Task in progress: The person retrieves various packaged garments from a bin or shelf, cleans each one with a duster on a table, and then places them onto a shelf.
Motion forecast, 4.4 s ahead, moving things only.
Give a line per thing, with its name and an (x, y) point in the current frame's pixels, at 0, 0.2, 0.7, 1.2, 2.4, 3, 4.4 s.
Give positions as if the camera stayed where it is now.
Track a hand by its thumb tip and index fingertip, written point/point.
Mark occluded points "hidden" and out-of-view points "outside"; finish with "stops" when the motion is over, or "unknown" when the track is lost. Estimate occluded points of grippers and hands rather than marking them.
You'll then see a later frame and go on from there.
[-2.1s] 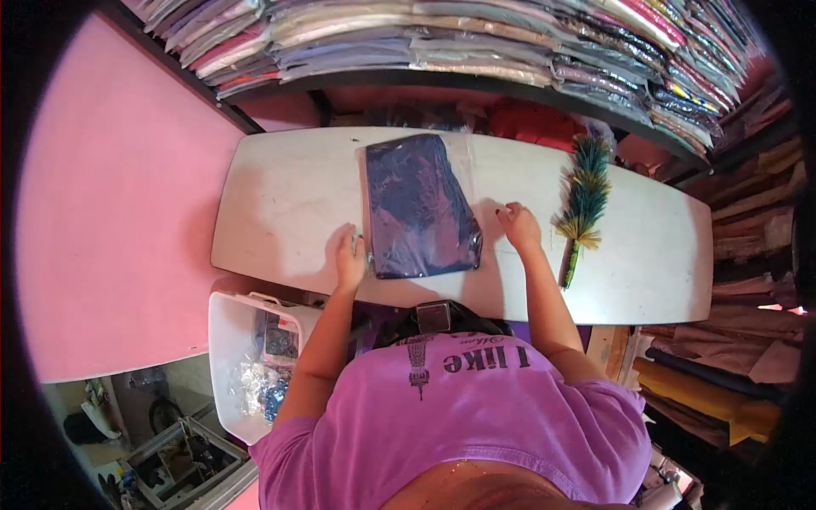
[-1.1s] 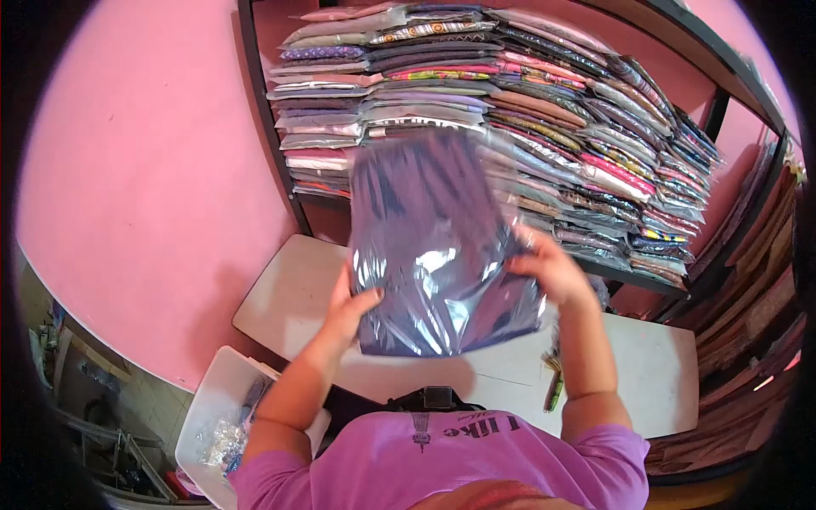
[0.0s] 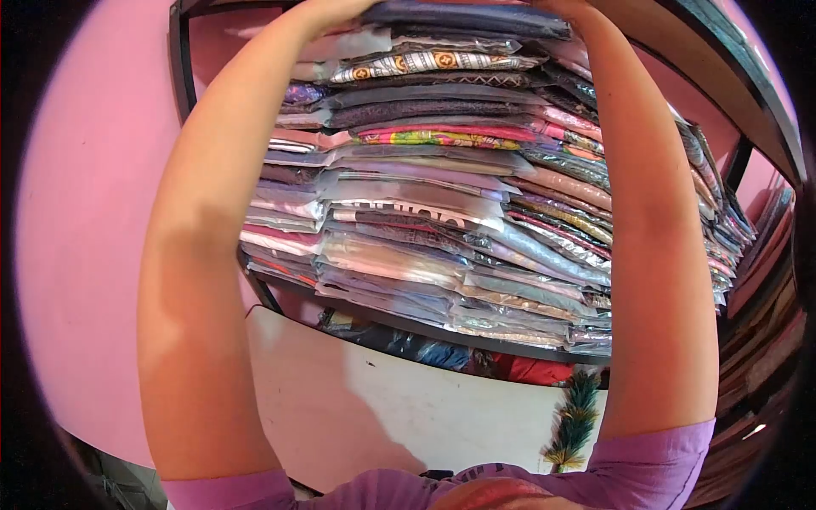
navy blue garment in clear plastic bag: (465, 18) (476, 24) (449, 15) hidden hidden hidden hidden
dark gray garment in clear plastic bag with red label: (250, 499) (250, 499) (250, 499) (250, 499) (250, 499) (249, 497) (409, 445)
left hand: outside (400, 7)/outside (391, 30)/(397, 4) (272, 501)/(260, 487) (246, 497)/(239, 500) (247, 502)/(241, 502) (353, 467)/(344, 458)
right hand: (526, 8)/(532, 5) (530, 11)/(541, 11) (523, 30)/(510, 3) (507, 410)/(502, 392) outside outside (553, 477)/(563, 468)

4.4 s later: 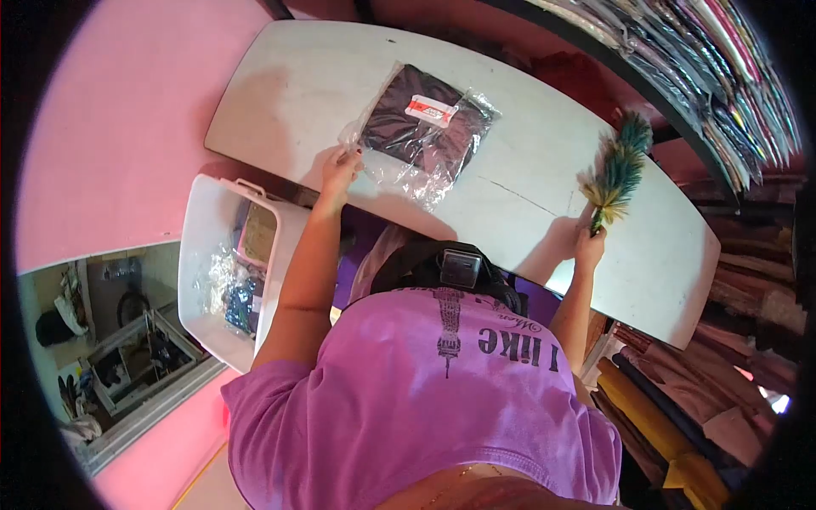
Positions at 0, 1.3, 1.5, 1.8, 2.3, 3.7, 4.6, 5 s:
green and yellow feather duster: (616, 176) (462, 121) (436, 132) (426, 136) (486, 120) (483, 118) (597, 152) (607, 168)
left hand: (358, 151)/(350, 146) (355, 159)/(347, 129) (372, 170)/(372, 142) (372, 170)/(372, 141) (372, 170)/(373, 141) (316, 130)/(301, 108) (466, 150)/(464, 124) (459, 150)/(470, 132)
right hand: (584, 227)/(596, 224) (473, 219)/(477, 192) (485, 196)/(487, 170) (481, 197)/(480, 172) (494, 205)/(503, 183) (478, 222)/(481, 198) (583, 221)/(594, 207) (596, 235)/(610, 223)

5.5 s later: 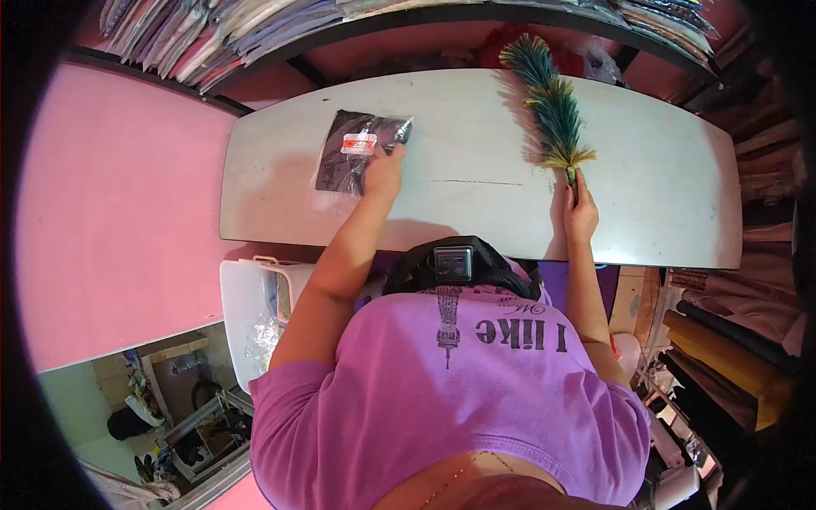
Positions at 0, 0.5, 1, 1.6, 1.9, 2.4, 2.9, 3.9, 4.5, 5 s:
dark gray garment in clear plastic bag with red label: (361, 153) (373, 131) (405, 168) (392, 162) stops
green and yellow feather duster: (553, 115) (555, 116) (487, 128) (396, 191) (382, 226) (385, 242) (411, 153) (407, 180) (508, 119) (512, 123)
left hand: (392, 166)/(397, 153) (307, 142)/(305, 121) (353, 220)/(354, 217) (349, 224)/(350, 223) (325, 242)/(325, 239) (288, 254)/(284, 249) (368, 214)/(343, 195) (368, 215)/(345, 195) (367, 215)/(345, 195) (346, 201)/(337, 180)
right hand: (571, 188)/(580, 170) (570, 187)/(579, 169) (531, 205)/(531, 183) (462, 224)/(448, 204) (456, 244)/(439, 227) (467, 252)/(449, 238) (469, 210)/(460, 185) (480, 215)/(469, 191) (523, 182)/(529, 154) (428, 178)/(418, 154)

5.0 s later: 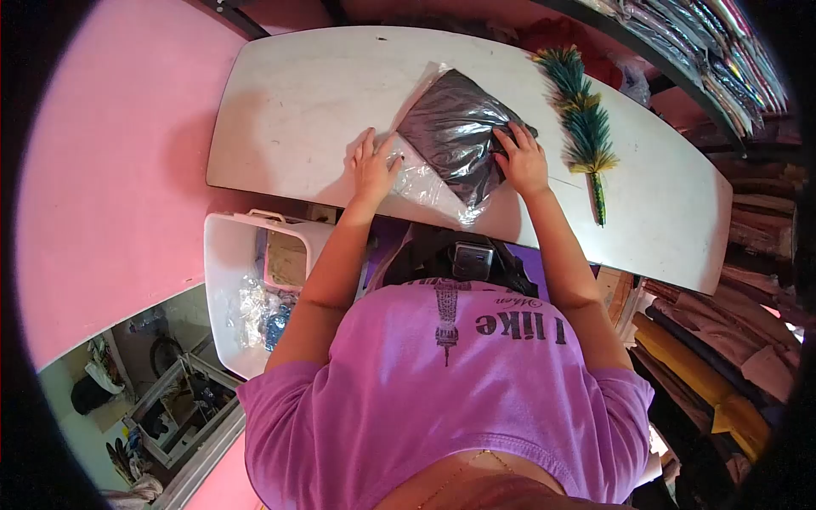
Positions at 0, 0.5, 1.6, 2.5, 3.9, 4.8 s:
dark gray garment in clear plastic bag with red label: (462, 138) (489, 159) (461, 140) (460, 136) (477, 106) (617, 52)
left hand: (396, 161)/(390, 135) (403, 189)/(396, 174) (406, 205)/(413, 198) (440, 184)/(454, 170) (421, 97)/(440, 103) (556, 19)/(560, 6)
right hand: (499, 158)/(498, 131) (481, 113)/(484, 97) (512, 201)/(502, 189) (509, 157)/(516, 131) (522, 128)/(514, 114) (685, 105)/(700, 67)

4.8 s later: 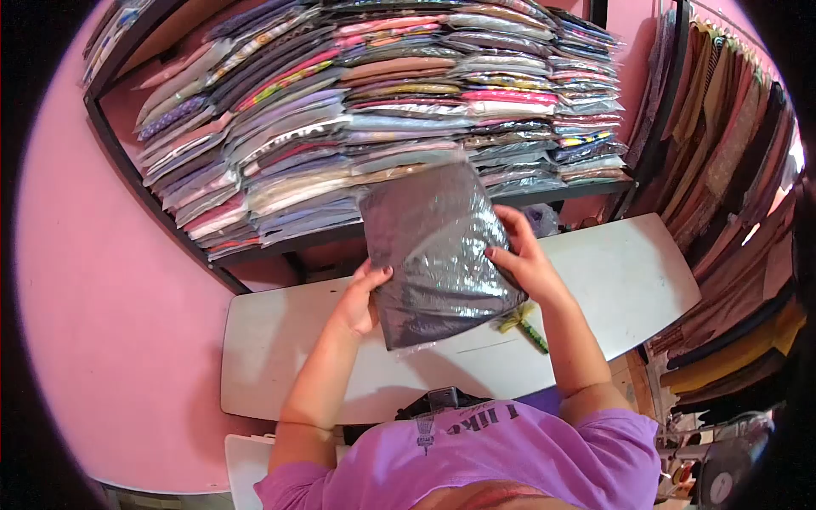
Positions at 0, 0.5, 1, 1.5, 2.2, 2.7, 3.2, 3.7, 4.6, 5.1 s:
dark gray garment in clear plastic bag with red label: (440, 255) (566, 42) outside outside outside hidden hidden hidden hidden hidden
green and yellow feather duster: (513, 310) (513, 310) (513, 310) (513, 310) (513, 310) (513, 310) (494, 293) stops
olive garment in clear plastic bag: (300, 471) (300, 471) (300, 471) (300, 471) (300, 471) (300, 471) (300, 471) (300, 471) (298, 471) (235, 474)
left hand: (390, 268)/(397, 251) (532, 13)/(534, 25) outside (496, 1)/outside (492, 7)/(499, 1) (419, 366)/(403, 353) (342, 472)/(327, 465) (308, 491)/(306, 487) (298, 476)/(300, 476) (232, 481)/(234, 479)
right hand: (489, 253)/(494, 213) (602, 38)/(594, 23) outside outside (506, 0)/outside (551, 205)/(534, 195) (528, 320)/(518, 307) (456, 390)/(446, 368) (454, 401)/(453, 375) (503, 364)/(508, 343)

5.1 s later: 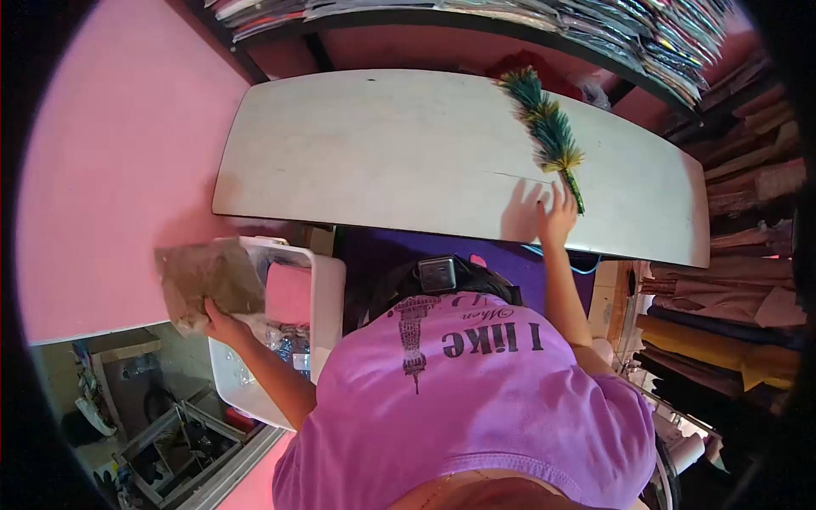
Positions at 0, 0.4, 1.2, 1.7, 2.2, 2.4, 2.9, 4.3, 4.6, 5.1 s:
green and yellow feather duster: (549, 134) (548, 133) (482, 142) (412, 160) (426, 155) (414, 164) (445, 138) (511, 131) (479, 124) (462, 114)
olive garment in clear plastic bag: (210, 282) (419, 121) (467, 127) (440, 127) stops
left hand: (207, 294)/(209, 293) (394, 184)/(389, 158) (418, 187)/(415, 178) (328, 217)/(322, 204) (341, 173)/(325, 156) (397, 157)/(374, 130) unknown
right hand: (539, 205)/(553, 184) (564, 186)/(571, 172) (522, 197)/(522, 178) (474, 205)/(468, 184) (469, 217)/(464, 196) (474, 218)/(465, 196) (503, 191)/(503, 167) (525, 203)/(530, 180) (505, 185)/(506, 164) (499, 174)/(500, 154)

